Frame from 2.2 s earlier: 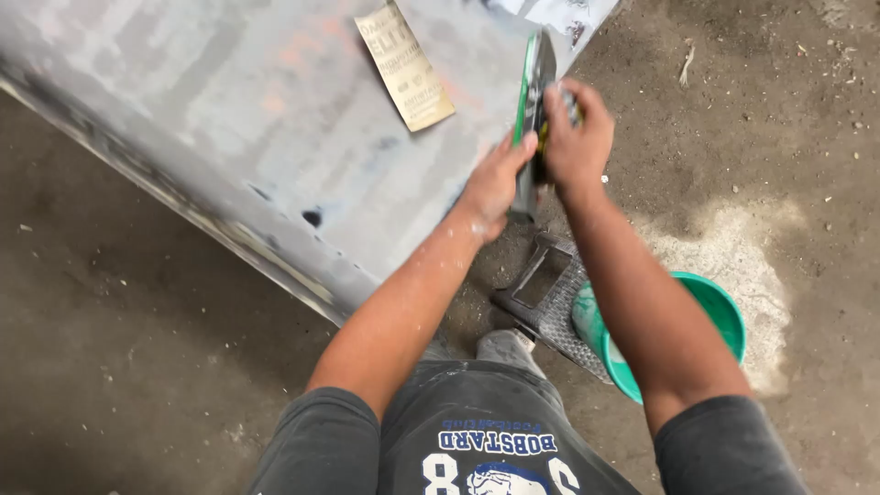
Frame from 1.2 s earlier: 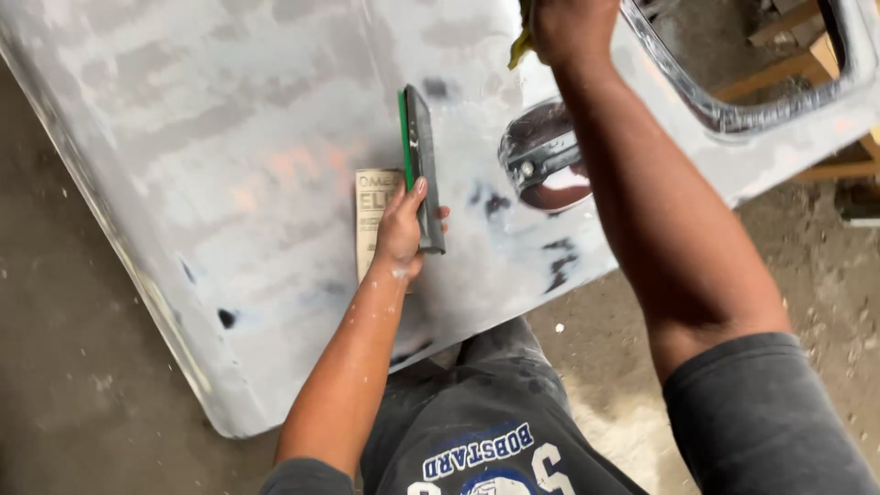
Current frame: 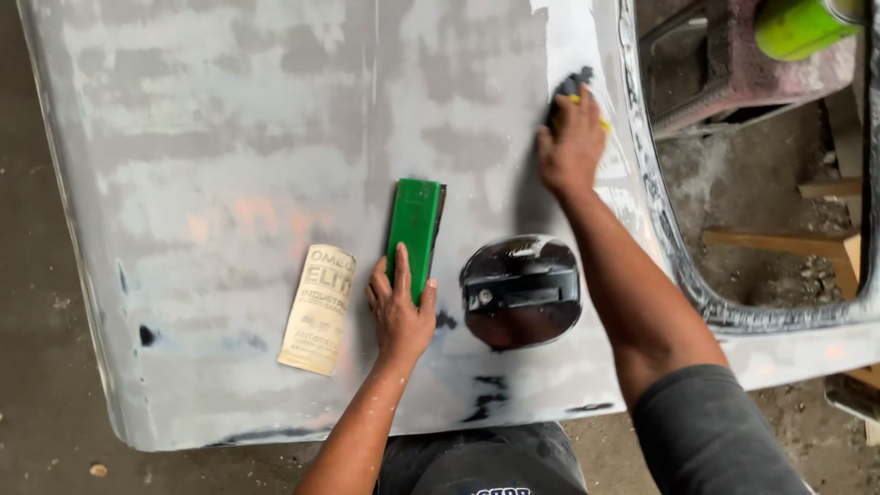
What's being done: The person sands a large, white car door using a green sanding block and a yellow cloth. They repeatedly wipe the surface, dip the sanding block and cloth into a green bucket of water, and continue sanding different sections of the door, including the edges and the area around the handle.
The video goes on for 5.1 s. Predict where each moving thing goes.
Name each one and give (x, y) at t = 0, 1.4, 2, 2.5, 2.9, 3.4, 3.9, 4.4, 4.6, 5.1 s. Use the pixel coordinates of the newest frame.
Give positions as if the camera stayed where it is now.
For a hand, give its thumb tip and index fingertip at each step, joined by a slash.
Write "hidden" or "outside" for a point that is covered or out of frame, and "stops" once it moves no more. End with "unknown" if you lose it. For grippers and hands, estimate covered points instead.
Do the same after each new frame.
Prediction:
green sanding block: (413, 247) (596, 60) (556, 5) outside outside outside outside (545, 47) (452, 64) (442, 84)
yellow and grey cloth: (575, 100) (601, 110) (606, 111) (609, 109) (609, 107) (611, 107) (613, 106) (609, 105) (610, 104) (558, 112)
left hand: (436, 283)/(402, 243) (574, 83)/(593, 35) (547, 51)/(572, 9) (549, 9)/outside (556, 30)/outside (557, 0)/outside (564, 43)/outside (533, 94)/(538, 39) (473, 108)/(457, 60) (457, 127)/(434, 81)
right hand: (541, 134)/(560, 99) (561, 146)/(579, 113) (564, 145)/(583, 113) (567, 143)/(585, 114) (569, 141)/(587, 112) (570, 141)/(589, 111) (570, 141)/(588, 112) (571, 141)/(590, 110) (570, 129)/(588, 92) (545, 163)/(540, 129)

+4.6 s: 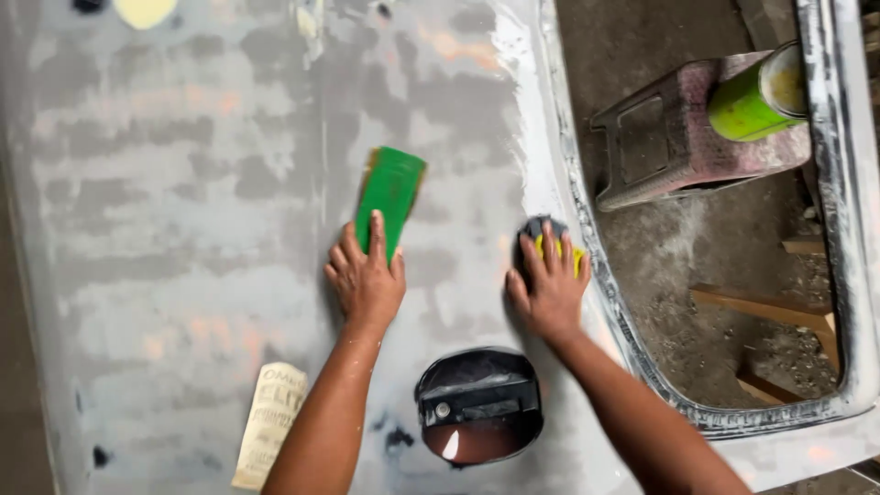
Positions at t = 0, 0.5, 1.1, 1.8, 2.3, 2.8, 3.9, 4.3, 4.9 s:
green sanding block: (382, 213) (374, 229) (422, 237) (335, 208) (348, 195) (367, 185) (525, 206) (388, 151) (430, 221)
yellow and grey cloth: (549, 243) (496, 252) (563, 259) stops
left hand: (407, 252)/(385, 212) (393, 268)/(365, 229) (411, 275)/(412, 231) (385, 244)/(354, 208) (393, 238)/(362, 198) (405, 229)/(375, 189) (499, 228)/(509, 184) (415, 200)/(387, 159) (433, 271)/(422, 229)
right hand: (510, 267)/(527, 230) (483, 305)/(480, 266) (524, 294)/(540, 260) stops

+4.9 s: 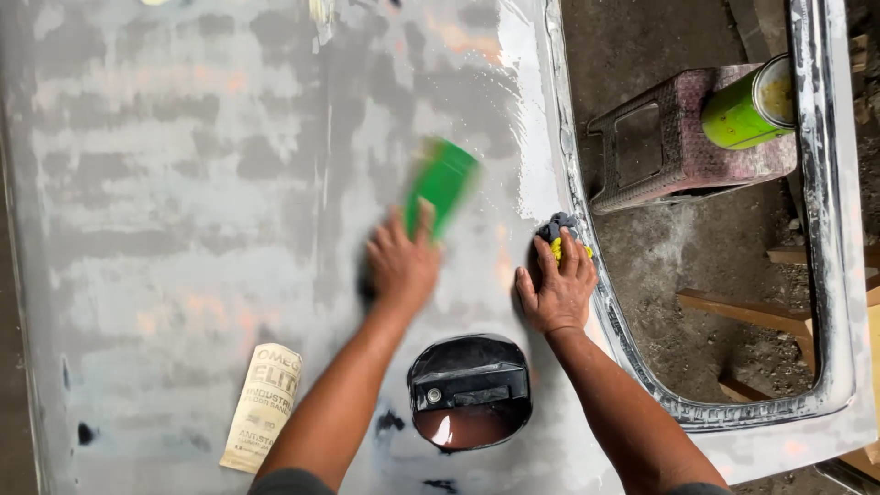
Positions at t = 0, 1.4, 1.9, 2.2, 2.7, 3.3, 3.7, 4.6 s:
green sanding block: (432, 199) (349, 323) (338, 213) (421, 256) (420, 244) (327, 164) (450, 204) (548, 209)
yellow and grey cloth: (562, 238) (401, 233) (518, 254) (538, 245) (541, 246) (542, 246) (544, 248) (550, 250)
left hand: (433, 248)/(424, 206) (370, 362)/(338, 331) (372, 253)/(336, 218) (405, 289)/(402, 246) (405, 276)/(404, 232) (370, 202)/(339, 164) (435, 241)/(434, 196) (518, 228)/(550, 198)
right hand: (521, 272)/(538, 240) (410, 265)/(391, 242) (502, 296)/(504, 260) (507, 284)/(527, 247) (511, 285)/(526, 247) (511, 287)/(527, 248) stops

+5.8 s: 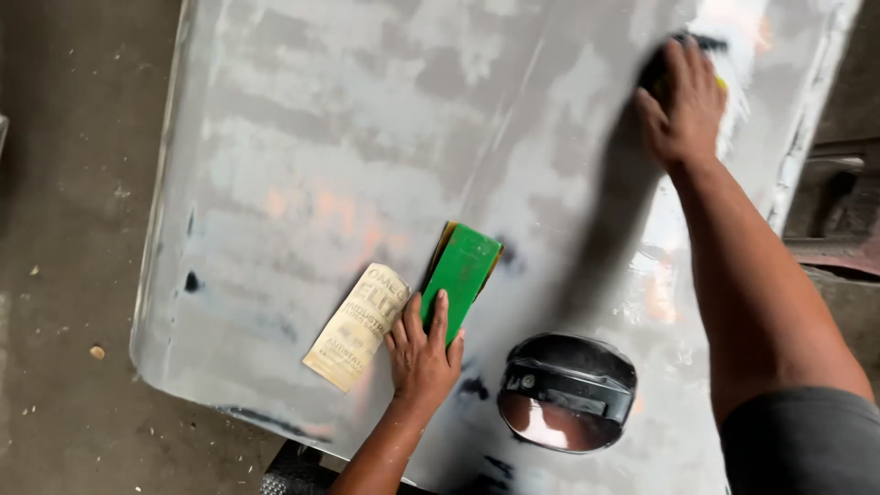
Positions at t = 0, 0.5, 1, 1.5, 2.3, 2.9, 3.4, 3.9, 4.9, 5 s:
green sanding block: (454, 285) (424, 303) (430, 296) (660, 300) (711, 162) (681, 128) (661, 134) (692, 213) (456, 314) (446, 338)
yellow and grey cloth: (685, 69) (591, 230) (596, 290) (693, 390) (679, 390) (682, 391) (683, 392) (692, 391) (715, 384) (718, 377)
left hand: (461, 334)/(441, 294) (435, 348)/(411, 309) (441, 337)/(420, 296) (619, 331)/(653, 293) (679, 229)/(711, 184) (656, 195)/(677, 144) (637, 204)/(660, 159) (651, 246)/(678, 209) (469, 364)/(459, 324) (459, 382)/(436, 345)
right hand: (635, 109)/(665, 58) (601, 258)/(588, 228) (601, 351)/(605, 313) (679, 417)/(719, 403) (678, 415)/(723, 405) (680, 414)/(724, 403) (678, 414)/(722, 402) (676, 416)/(718, 402) (684, 418)/(729, 404) (690, 416)/(731, 400)

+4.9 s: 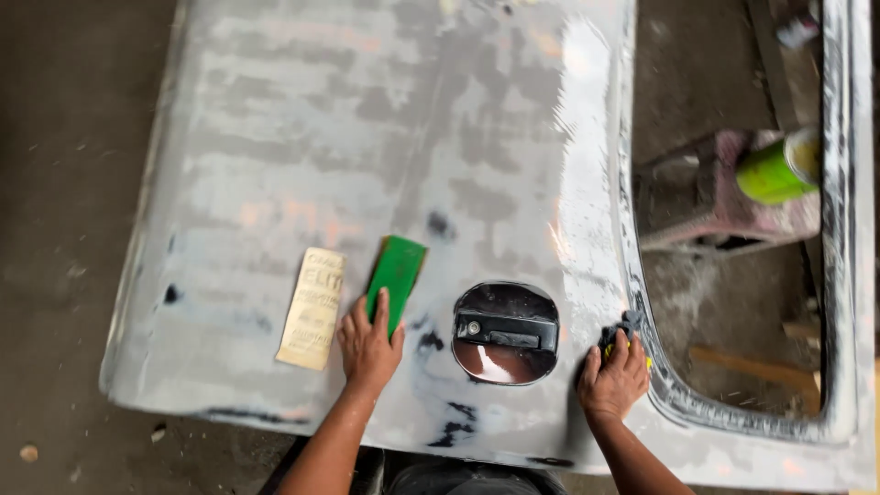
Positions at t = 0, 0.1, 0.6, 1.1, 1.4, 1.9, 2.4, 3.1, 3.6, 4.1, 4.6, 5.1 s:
green sanding block: (392, 286) (386, 310) (411, 397) (382, 480) outside outside outside outside outside outside outside outside
yellow and grey cloth: (624, 338) (626, 333) (611, 301) (492, 352) (404, 399) outside outside outside outside outside outside outside
left hand: (409, 330)/(394, 293) (403, 349)/(378, 316) (434, 431)/(399, 403) outside/(366, 483) outside outside outside outside outside outside outside outside
right hand: (591, 350)/(620, 330) (595, 348)/(622, 328) (593, 348)/(604, 316) (480, 432)/(467, 404) (378, 482)/(368, 463) outside outside outside outside outside outside outside

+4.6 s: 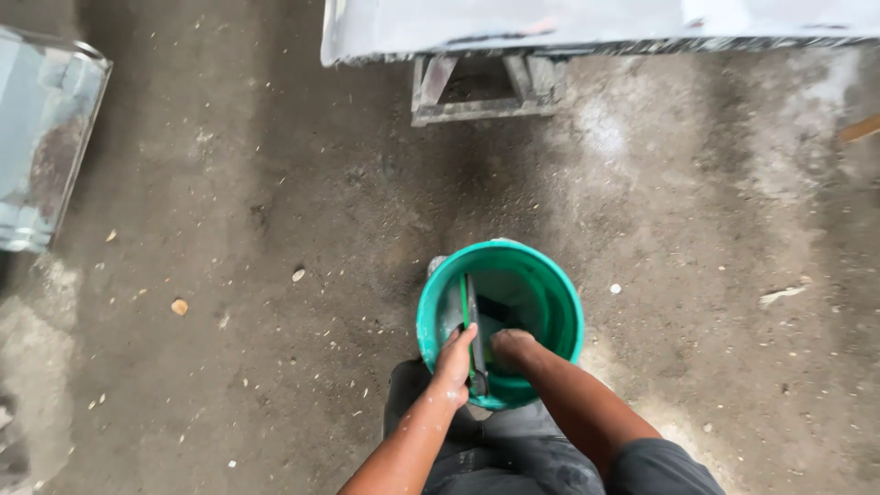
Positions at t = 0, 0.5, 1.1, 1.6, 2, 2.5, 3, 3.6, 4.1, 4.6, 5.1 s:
green sanding block: (472, 334) (466, 340) (479, 354) (446, 346) (464, 359) (489, 339) (410, 290) (300, 146) outside outside outside
yellow and grey cloth: (492, 352) (485, 353) (489, 318) (487, 342) (495, 349) (495, 297) (444, 281) (358, 165) outside outside outside
left hand: (473, 327)/(479, 323) (467, 332)/(477, 328) (472, 340)/(490, 337) (449, 339)/(450, 336) (455, 330)/(469, 325) (478, 323)/(496, 319) (412, 280)/(428, 281) (298, 143)/(319, 149) outside outside outside
right hand: (500, 364)/(499, 354) (500, 380)/(500, 373) (492, 303)/(503, 309) (495, 342)/(503, 340) (527, 365)/(509, 344) (506, 295)/(504, 290) (448, 275)/(440, 283) (357, 148)/(360, 146) outside outside outside

